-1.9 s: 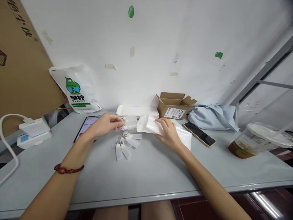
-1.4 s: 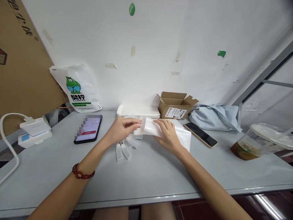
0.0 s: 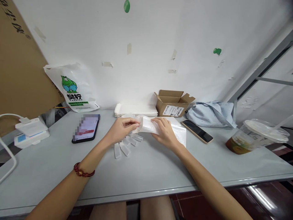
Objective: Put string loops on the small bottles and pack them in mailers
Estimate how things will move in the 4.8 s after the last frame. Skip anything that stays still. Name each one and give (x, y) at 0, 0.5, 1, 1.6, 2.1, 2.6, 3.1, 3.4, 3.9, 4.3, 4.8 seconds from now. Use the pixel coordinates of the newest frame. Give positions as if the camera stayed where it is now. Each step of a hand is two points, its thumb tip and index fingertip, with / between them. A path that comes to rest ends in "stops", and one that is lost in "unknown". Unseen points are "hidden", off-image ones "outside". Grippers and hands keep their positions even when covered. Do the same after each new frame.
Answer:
white bubble mailer: (162, 129) (164, 127) (163, 128) (162, 129) (161, 130) (162, 130) (160, 131) (157, 134) (155, 128) (164, 128) (168, 135)
small clear bottle with loop: hidden (134, 126) (133, 120) (131, 118) (142, 128) hidden hidden hidden hidden hidden hidden
left hand: (139, 124)/(139, 124) (130, 125)/(128, 128) (130, 122)/(127, 125) (125, 119)/(125, 122) (140, 130)/(142, 129) (139, 128)/(139, 130) (137, 124)/(136, 120) (141, 135)/(138, 135) (136, 119)/(137, 124) (143, 131)/(146, 132) (152, 140)/(146, 125)
right hand: (154, 132)/(150, 121) (156, 128)/(155, 119) (156, 130)/(154, 119) (156, 131)/(153, 120) (155, 132)/(150, 124) (154, 133)/(149, 123) (154, 133)/(149, 122) (151, 138)/(145, 125) (153, 131)/(144, 125) (154, 128)/(150, 130) (148, 130)/(152, 129)

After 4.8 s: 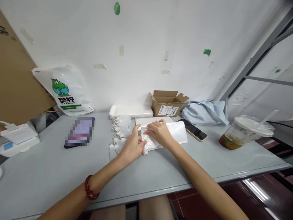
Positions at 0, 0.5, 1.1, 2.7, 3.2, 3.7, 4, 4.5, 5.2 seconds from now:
white bubble mailer: (163, 134) (162, 136) (161, 135) (157, 138) stops
white bubble mailer: (131, 110) (131, 110) (131, 110) (131, 110) (131, 110) (129, 109) (127, 111) (144, 129) (155, 126)
left hand: (147, 140)/(141, 125) (145, 150)/(147, 147) (147, 147)/(147, 149) unknown
right hand: (144, 130)/(148, 129) (141, 134)/(143, 129) (153, 127)/(154, 120) unknown

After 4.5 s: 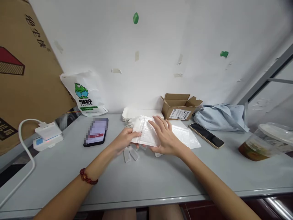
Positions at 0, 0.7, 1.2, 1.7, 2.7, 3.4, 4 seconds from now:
white bubble mailer: (158, 133) (169, 130) (175, 132) (170, 132) (173, 131) (170, 129) (173, 131)
left hand: (144, 133)/(144, 139) (132, 123)/(131, 128) (131, 124)/(130, 125) (137, 128)/(137, 129) (130, 126)/(131, 128) (128, 125)/(128, 125) (131, 122)/(130, 124)
right hand: (150, 146)/(148, 122) (158, 131)/(154, 122) (162, 131)/(159, 121) (157, 136)/(152, 126) (161, 132)/(154, 126) (158, 132)/(153, 124) (161, 131)/(156, 124)

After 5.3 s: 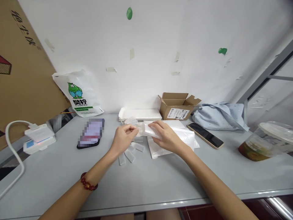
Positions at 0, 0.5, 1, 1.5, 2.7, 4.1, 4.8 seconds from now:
white bubble mailer: (168, 134) (167, 133) (156, 130) (155, 134) (167, 134) (163, 126) (164, 124)
left hand: (139, 129)/(139, 133) (143, 134)/(145, 136) (139, 131)/(137, 125) (146, 135)/(144, 131) (141, 135)/(144, 136) (140, 117)/(141, 117) (147, 121)/(144, 115)
right hand: (157, 136)/(148, 127) (156, 138)/(147, 124) (157, 135)/(150, 118) (154, 134)/(141, 125) (153, 131)/(150, 133) (161, 133)/(163, 123) (164, 130)/(165, 121)

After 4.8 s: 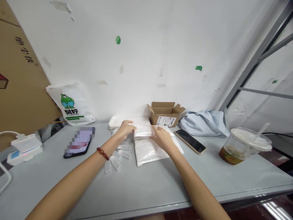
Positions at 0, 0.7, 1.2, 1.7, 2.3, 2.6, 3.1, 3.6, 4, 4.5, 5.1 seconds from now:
white bubble mailer: (151, 131) (152, 132) (153, 132) (154, 132) (153, 132) (142, 136) stops
white bubble mailer: (130, 121) (130, 121) (130, 121) (130, 121) (132, 120) (132, 118) (143, 125) (144, 131) (151, 135) (150, 135) (159, 130)
left hand: (135, 128)/(133, 123) (130, 128)/(133, 126) (135, 129)/(134, 129) (135, 132)/(136, 131) (128, 124)/(130, 126) (128, 116)/(130, 117) (126, 133)/(130, 129) (125, 131)/(125, 132) (128, 133)/(129, 136) (126, 132)/(126, 134) (112, 126)/(111, 129)
right hand: (151, 137)/(152, 128) (147, 137)/(148, 135) (151, 138)/(150, 133) (150, 139)/(150, 132) (146, 139)/(150, 132) (147, 131)/(151, 122) (147, 130)/(143, 126) (135, 142)/(132, 127) (139, 140)/(132, 128) (141, 140)/(130, 129) (151, 131)/(145, 123)

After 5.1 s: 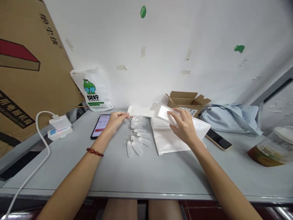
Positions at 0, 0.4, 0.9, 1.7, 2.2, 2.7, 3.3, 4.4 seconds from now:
white bubble mailer: (180, 121) (176, 125) (173, 127) (172, 127) (171, 130) (174, 127) stops
small clear bottle with loop: (138, 118) (140, 120) (138, 119) (147, 119) hidden hidden hidden hidden
left hand: (131, 113)/(130, 117) (135, 121)/(130, 120) (134, 118)/(132, 117) (145, 118)/(143, 117) (149, 126)/(151, 128) (129, 118)/(130, 117) (131, 117)/(130, 117) (135, 112)/(134, 112)
right hand: (172, 122)/(166, 113) (168, 126)/(164, 117) (165, 129)/(161, 120) (162, 130)/(159, 121) (162, 132)/(156, 122) (164, 127)/(162, 118) (164, 128)/(160, 119) (163, 129)/(159, 120)

